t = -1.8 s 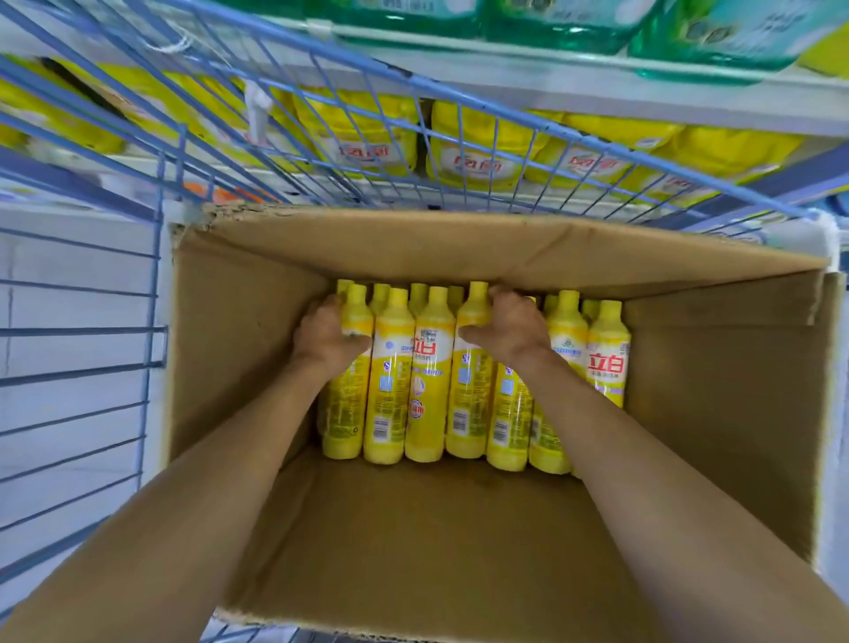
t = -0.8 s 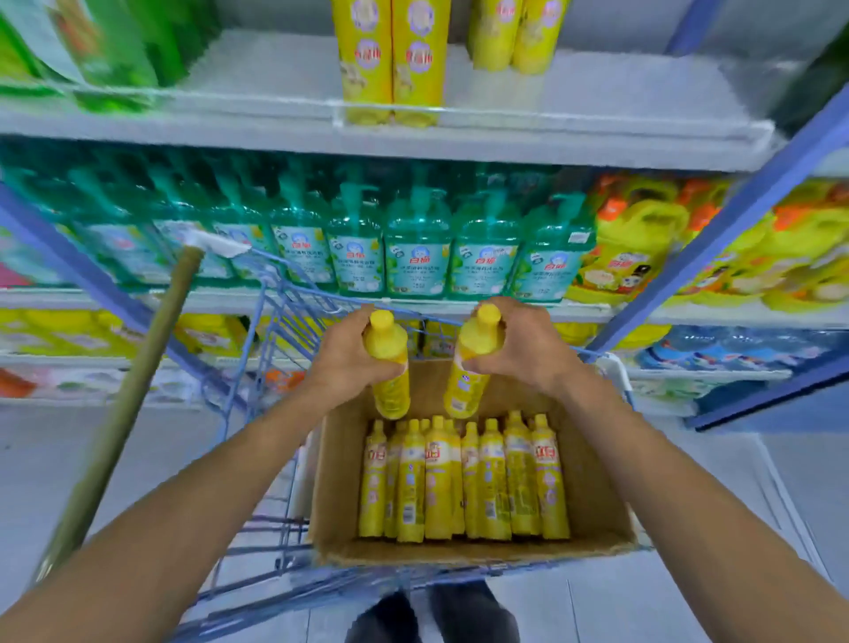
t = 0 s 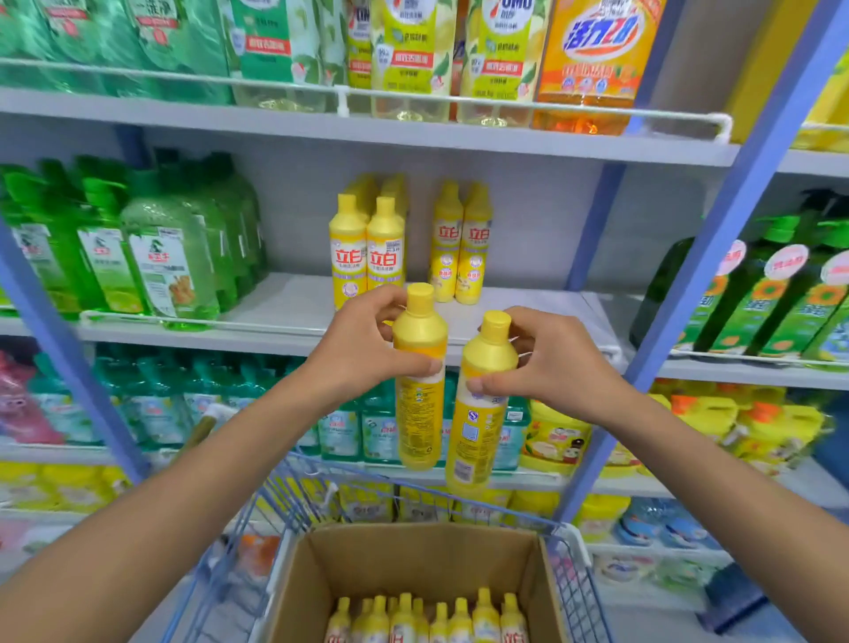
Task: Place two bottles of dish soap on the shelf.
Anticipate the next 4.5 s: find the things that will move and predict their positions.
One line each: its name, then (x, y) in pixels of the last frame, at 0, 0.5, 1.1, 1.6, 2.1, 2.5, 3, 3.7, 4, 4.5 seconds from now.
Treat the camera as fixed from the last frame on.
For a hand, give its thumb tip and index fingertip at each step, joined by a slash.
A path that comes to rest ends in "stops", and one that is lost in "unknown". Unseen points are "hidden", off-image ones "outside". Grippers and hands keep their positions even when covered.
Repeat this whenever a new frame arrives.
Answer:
yellow dish soap bottle: (419, 378) (455, 254) (446, 264) (445, 266) (449, 264) (451, 265) (447, 266) stops
yellow dish soap bottle: (482, 402) (513, 251) (484, 265) (482, 263) stops
left hand: (436, 369)/(423, 314) (474, 236)/(448, 201) (463, 253)/(447, 225) (456, 288)/(442, 258) (456, 293)/(448, 263) (467, 289)/(446, 272) (458, 305)/(440, 286) (465, 305)/(437, 296) (464, 308)/(435, 292) (455, 310)/(434, 296)
right hand: (470, 387)/(486, 345) (503, 223)/(518, 198) (472, 248)/(487, 223) (474, 267)/(495, 248) (474, 273)/(491, 252) (480, 275)/(484, 256) (478, 278)/(482, 259) (473, 289)/(482, 268) (473, 293)/(482, 269) (457, 307)/(479, 299)

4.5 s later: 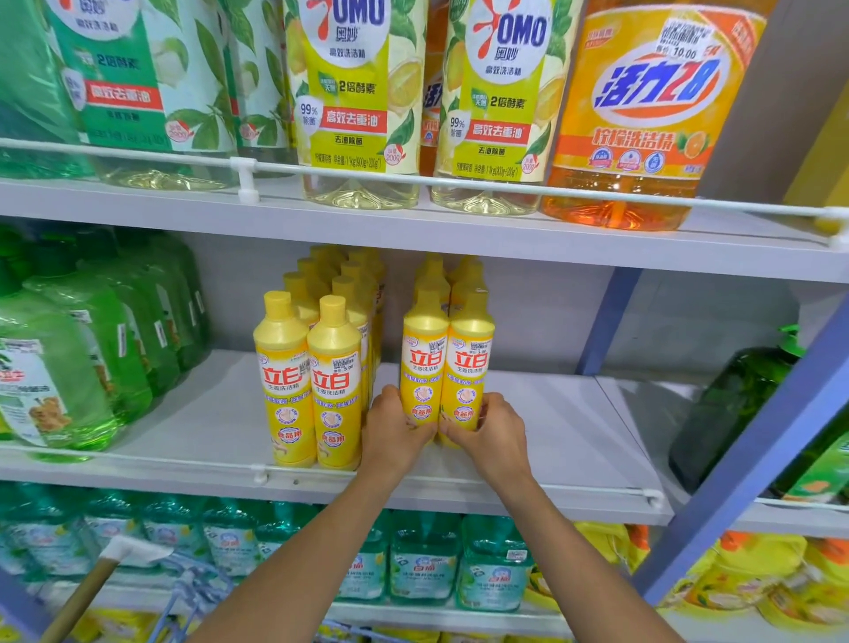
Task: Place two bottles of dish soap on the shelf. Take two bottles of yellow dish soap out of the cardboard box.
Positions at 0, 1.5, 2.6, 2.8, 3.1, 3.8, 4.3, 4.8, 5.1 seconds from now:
yellow dish soap bottle: (423, 365) (428, 341) (424, 351) stops
yellow dish soap bottle: (466, 369) (466, 345) (463, 359) stops
left hand: (436, 427)/(409, 405) (438, 394)/(416, 379) (404, 611)/(370, 522) outside/(301, 632) outside outside outside outside outside
right hand: (439, 426)/(469, 410) (446, 394)/(467, 379) (441, 597)/(477, 496) outside/(423, 596) outside outside outside outside outside

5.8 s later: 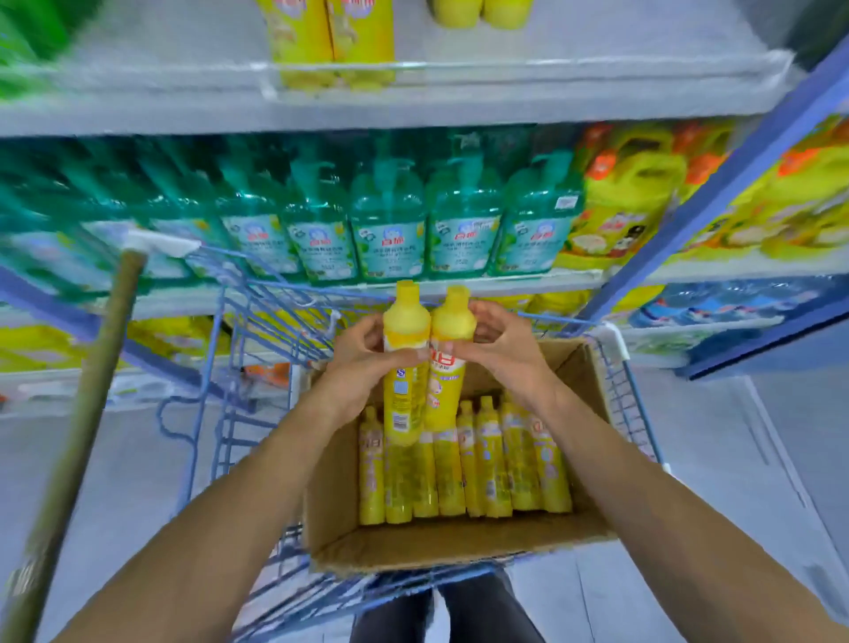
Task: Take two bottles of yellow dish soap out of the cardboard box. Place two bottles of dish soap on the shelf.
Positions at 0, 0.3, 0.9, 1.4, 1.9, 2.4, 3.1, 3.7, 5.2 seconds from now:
yellow dish soap bottle: (405, 363) (455, 235) outside outside outside outside (442, 1) outside (420, 13)
yellow dish soap bottle: (447, 361) (519, 231) outside outside outside outside outside outside (482, 1)
left hand: (432, 356)/(411, 326) (489, 220)/(461, 174) outside outside outside outside (520, 13)/outside (502, 20)/outside outside
right hand: (445, 344)/(462, 307) (518, 200)/(545, 142) outside outside outside outside (518, 3)/outside (509, 3)/outside outside

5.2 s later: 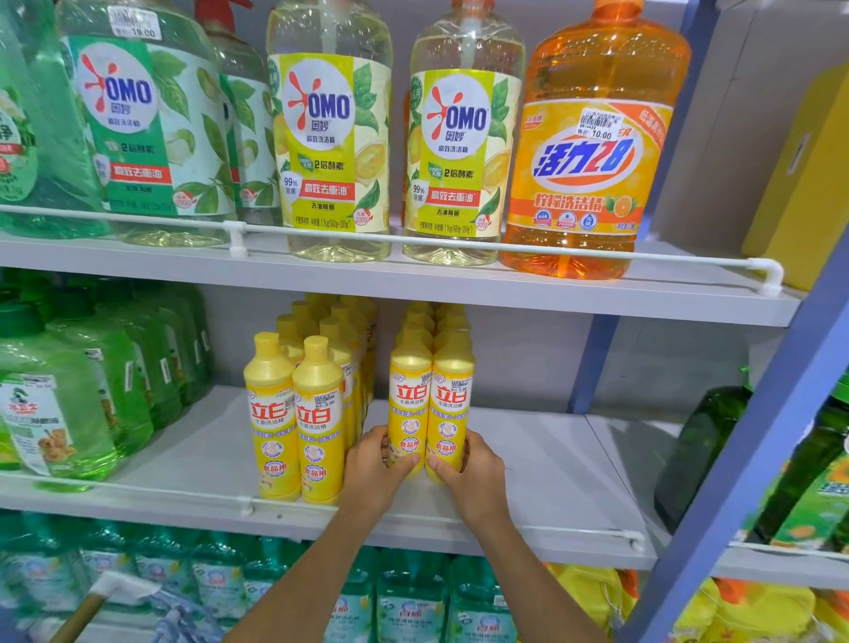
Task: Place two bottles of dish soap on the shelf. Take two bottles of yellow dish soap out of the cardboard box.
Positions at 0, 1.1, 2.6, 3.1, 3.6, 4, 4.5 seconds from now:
yellow dish soap bottle: (409, 402) (426, 393) stops
left hand: (420, 457)/(403, 433) (407, 553)/(390, 487) outside outside outside outside outside
right hand: (426, 454)/(448, 434) (432, 530)/(457, 482) outside outside outside outside outside

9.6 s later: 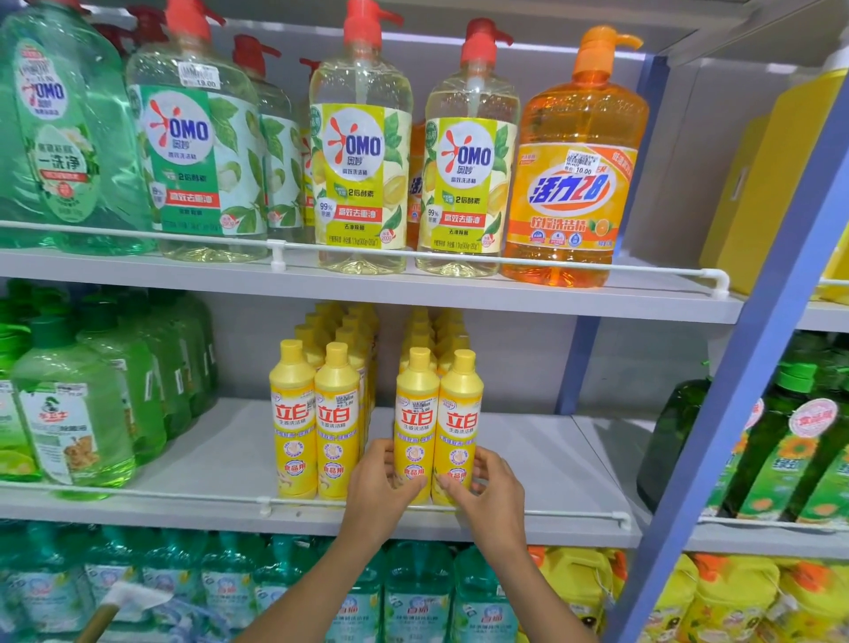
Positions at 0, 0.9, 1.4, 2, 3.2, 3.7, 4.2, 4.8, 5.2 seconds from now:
yellow dish soap bottle: (415, 424) (418, 422) (419, 422) (404, 444) (404, 444) hidden hidden hidden hidden
yellow dish soap bottle: (456, 428) (458, 424) (458, 424) (450, 448) (450, 448) hidden hidden hidden hidden
left hand: (427, 479)/(403, 450) (427, 467)/(403, 443) (427, 469)/(402, 442) outside/(330, 567) outside outside outside outside outside
right hand: (439, 476)/(465, 450) (442, 465)/(464, 442) (440, 469)/(463, 446) (397, 642)/(434, 550) outside outside outside outside outside

